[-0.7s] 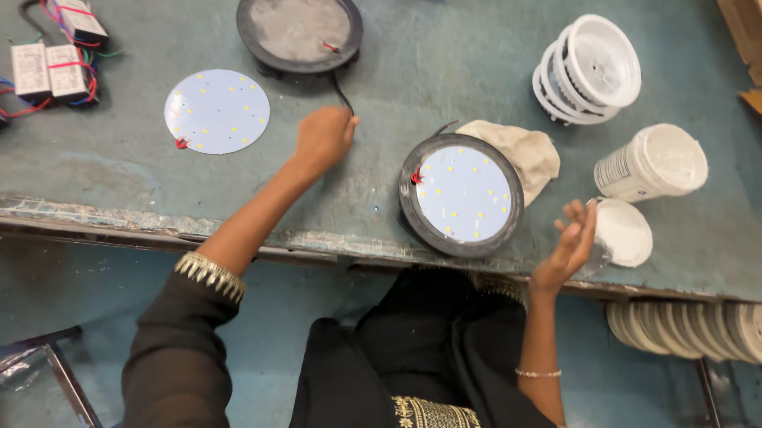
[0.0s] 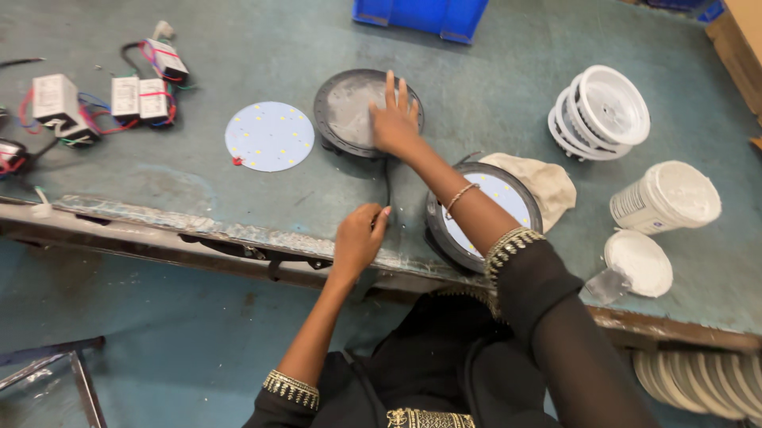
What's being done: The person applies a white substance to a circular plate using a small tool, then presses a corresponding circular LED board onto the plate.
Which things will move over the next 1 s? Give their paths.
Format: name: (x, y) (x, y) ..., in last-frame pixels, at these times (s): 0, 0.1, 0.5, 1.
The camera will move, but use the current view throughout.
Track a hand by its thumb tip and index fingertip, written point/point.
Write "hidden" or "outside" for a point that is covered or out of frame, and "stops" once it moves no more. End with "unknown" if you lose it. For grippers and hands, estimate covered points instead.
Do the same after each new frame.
left hand: (387, 209)/(381, 215) (388, 208)/(382, 213) (384, 206)/(378, 208) (458, 217)/(429, 200)
right hand: (383, 129)/(370, 102) (374, 123)/(370, 109) (417, 121)/(402, 115) (604, 227)/(586, 219)

